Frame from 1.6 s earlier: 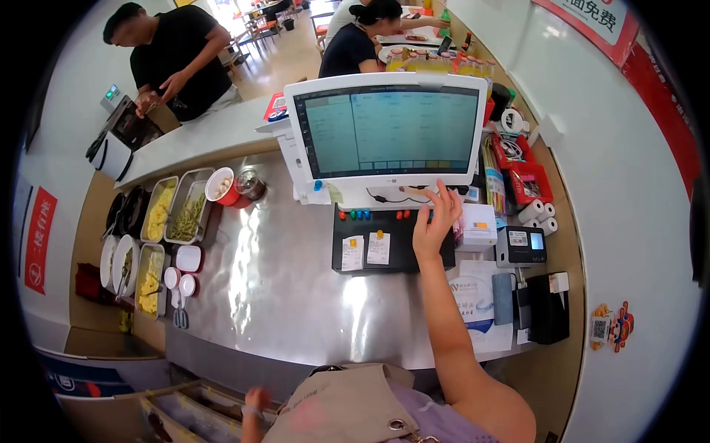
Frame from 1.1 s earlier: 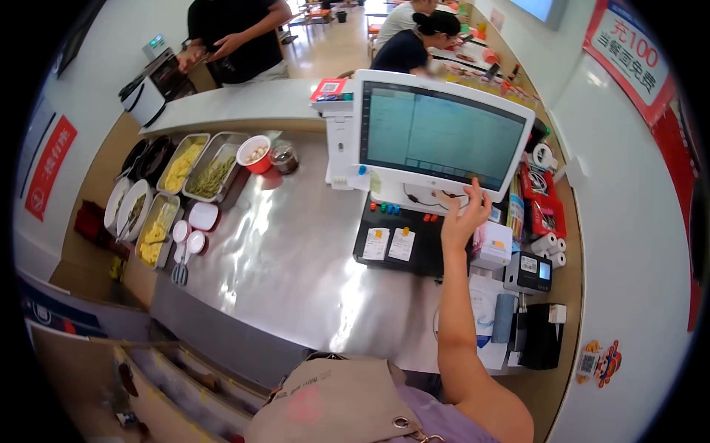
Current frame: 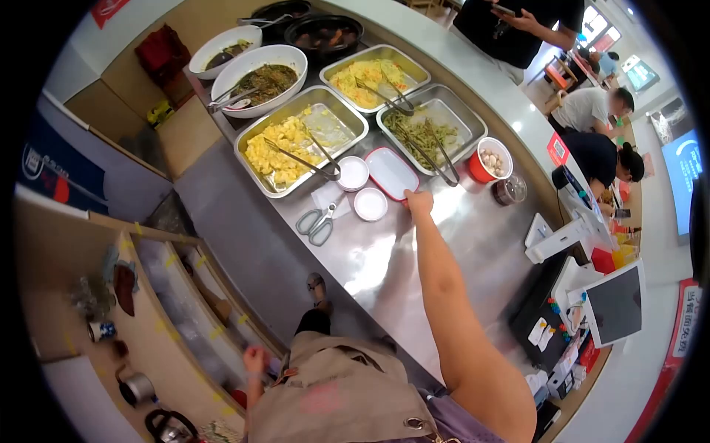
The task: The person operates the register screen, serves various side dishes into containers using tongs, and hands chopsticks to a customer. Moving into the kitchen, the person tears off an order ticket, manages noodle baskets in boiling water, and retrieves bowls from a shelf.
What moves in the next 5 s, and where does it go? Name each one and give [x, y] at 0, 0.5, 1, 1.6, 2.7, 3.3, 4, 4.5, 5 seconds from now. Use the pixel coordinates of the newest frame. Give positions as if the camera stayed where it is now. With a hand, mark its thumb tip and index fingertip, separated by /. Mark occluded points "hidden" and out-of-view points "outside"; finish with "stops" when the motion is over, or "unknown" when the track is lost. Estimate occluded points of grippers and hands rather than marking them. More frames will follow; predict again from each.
white rectangular dish with red rim: [392, 174] [411, 194] [359, 191] [343, 171] [351, 158] [356, 152] [368, 236] [380, 336] [445, 386]
metal serving tongs: [436, 158] [436, 158] [432, 149] [447, 136] [435, 141] [433, 141] [440, 157] stops
left hand: [260, 341]/[262, 340] [387, 168]/[410, 178] [331, 172]/[358, 172] [314, 154]/[339, 155] [320, 142]/[344, 143] [326, 138]/[350, 139] [344, 207]/[375, 207] [356, 324]/[379, 315] [434, 391]/[448, 376]
right hand: [407, 188]/[408, 196] [439, 173]/[440, 168] [432, 166]/[447, 142] [456, 139]/[462, 144] [451, 142]/[451, 144] [449, 145]/[449, 144] [442, 176]/[464, 159] [571, 337]/[574, 333] [601, 334]/[605, 331]

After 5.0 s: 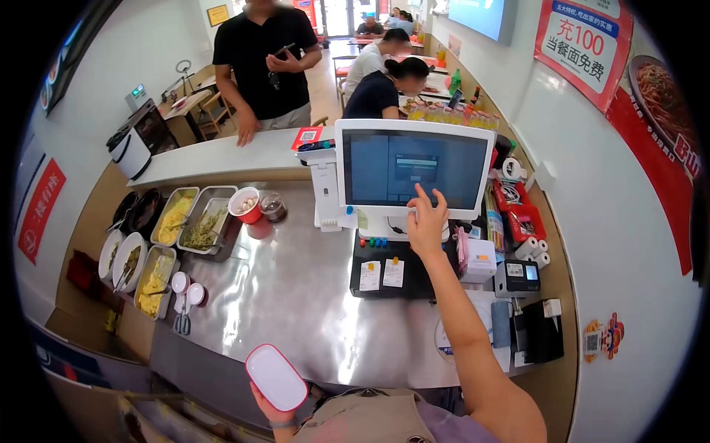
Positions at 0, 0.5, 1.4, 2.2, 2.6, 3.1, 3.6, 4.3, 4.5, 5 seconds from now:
white rectangular dish with red rim: [276, 378] [294, 386] [308, 365] [302, 368] [306, 367] [307, 368] [311, 369] [321, 364] [317, 360] [295, 345]
left hand: [250, 382]/[261, 366] [267, 392]/[277, 373] [279, 366]/[294, 350] [277, 370]/[289, 356] [281, 368]/[293, 353] [282, 369]/[294, 355] [286, 368]/[298, 355] [297, 360]/[310, 349] [292, 358]/[308, 347] [273, 338]/[291, 332]
right hand: [415, 211]/[414, 204] [418, 211]/[420, 204] [450, 220]/[454, 210] [466, 173]/[469, 169] [465, 190]/[466, 186] [461, 191]/[462, 187] [436, 225]/[439, 220] [515, 256]/[517, 254] [490, 278]/[490, 276] [359, 328]/[356, 325]

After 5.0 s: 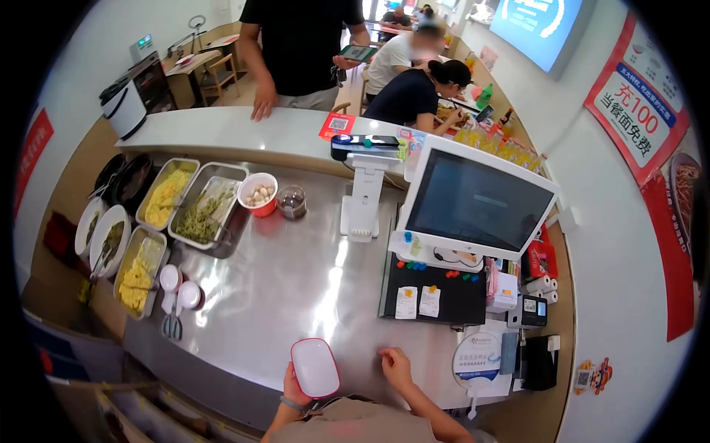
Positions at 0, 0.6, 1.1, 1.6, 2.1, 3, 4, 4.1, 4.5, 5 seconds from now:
white rectangular dish with red rim: [315, 368] [321, 337] [334, 320] [299, 326] [180, 371] [114, 299] [147, 245] [152, 243] [167, 231] [171, 214]
metal serving tongs: [211, 231] [211, 231] [211, 231] [211, 231] [211, 231] [207, 224] [204, 223] [201, 222] [198, 209] [172, 203]
left hand: [290, 359]/[310, 353] [272, 248]/[285, 251] [392, 96]/[403, 124] [250, 298]/[274, 298] [162, 368]/[179, 352] [102, 294]/[117, 285] [135, 240]/[147, 230] [139, 239]/[151, 229] [155, 224]/[168, 216] [157, 209]/[170, 200]
right hand: [387, 354]/[384, 350] [345, 322]/[324, 319] [357, 307]/[341, 301] [328, 312]/[310, 309] [204, 286]/[206, 268] [200, 217]/[217, 226] [203, 221]/[207, 227] [201, 220]/[206, 226] [198, 210]/[203, 209] [177, 209]/[180, 192]

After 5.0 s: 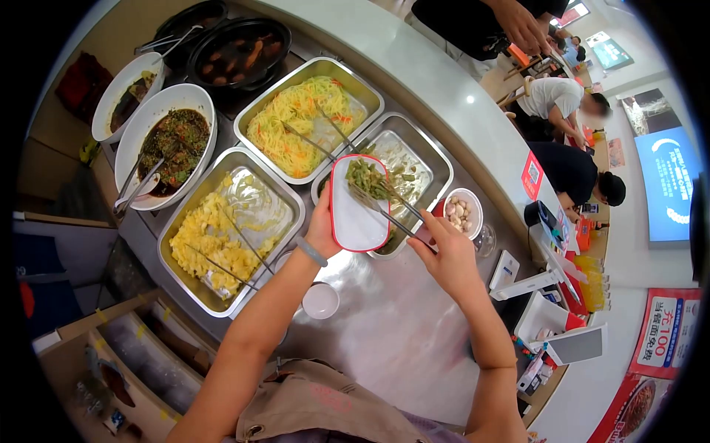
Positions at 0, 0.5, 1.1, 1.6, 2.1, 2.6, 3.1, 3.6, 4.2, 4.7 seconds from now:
white rectangular dish with red rim: [361, 204] [360, 203] [362, 202] [364, 200] [364, 199] [312, 198] [285, 211] [293, 216] [311, 213] [301, 207]
metal serving tongs: [396, 210] [399, 214] [400, 211] [403, 212] [408, 212] [427, 216] [398, 236] [377, 225] [408, 244] [408, 244]
left hand: [330, 177]/[361, 171] [329, 175]/[360, 170] [332, 173]/[363, 168] [334, 172]/[362, 168] [334, 172]/[362, 167] [281, 177]/[312, 167] [250, 192]/[278, 178] [273, 187]/[308, 175] [281, 190]/[315, 173] [274, 187]/[302, 174]
right hand: [413, 239]/[426, 211] [405, 245]/[425, 210] [406, 246]/[430, 211] [407, 245]/[431, 211] [412, 243]/[434, 210] [435, 227]/[437, 225] [397, 235]/[399, 244] [397, 240]/[397, 238] [625, 69]/[603, 62] [436, 212]/[434, 213]

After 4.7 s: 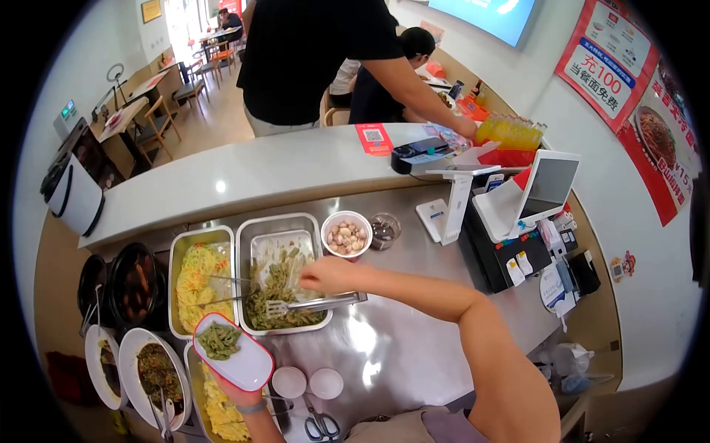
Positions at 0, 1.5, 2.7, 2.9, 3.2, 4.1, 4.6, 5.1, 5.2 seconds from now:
white rectangular dish with red rim: [233, 352] [236, 362] [238, 359] [242, 358] [256, 351] [266, 332] [269, 328] [232, 374] hidden
metal serving tongs: [316, 303] [301, 302] [304, 310] [307, 305] [315, 294] [282, 301] [300, 272] [295, 313] [305, 312]
left hand: [209, 357]/[215, 335] [212, 370]/[217, 348] [213, 366]/[218, 345] [217, 364]/[223, 344] [229, 349]/[239, 328] [236, 325]/[249, 304] [238, 327]/[251, 309] [205, 378]/[210, 356] unknown
right hand: [292, 278]/[300, 274] [318, 304]/[314, 291] [305, 305]/[314, 306] [313, 300]/[319, 302] [325, 290]/[328, 292] [315, 304]/[299, 280] [326, 291]/[315, 270] [316, 318]/[305, 292] [293, 311]/[285, 284]

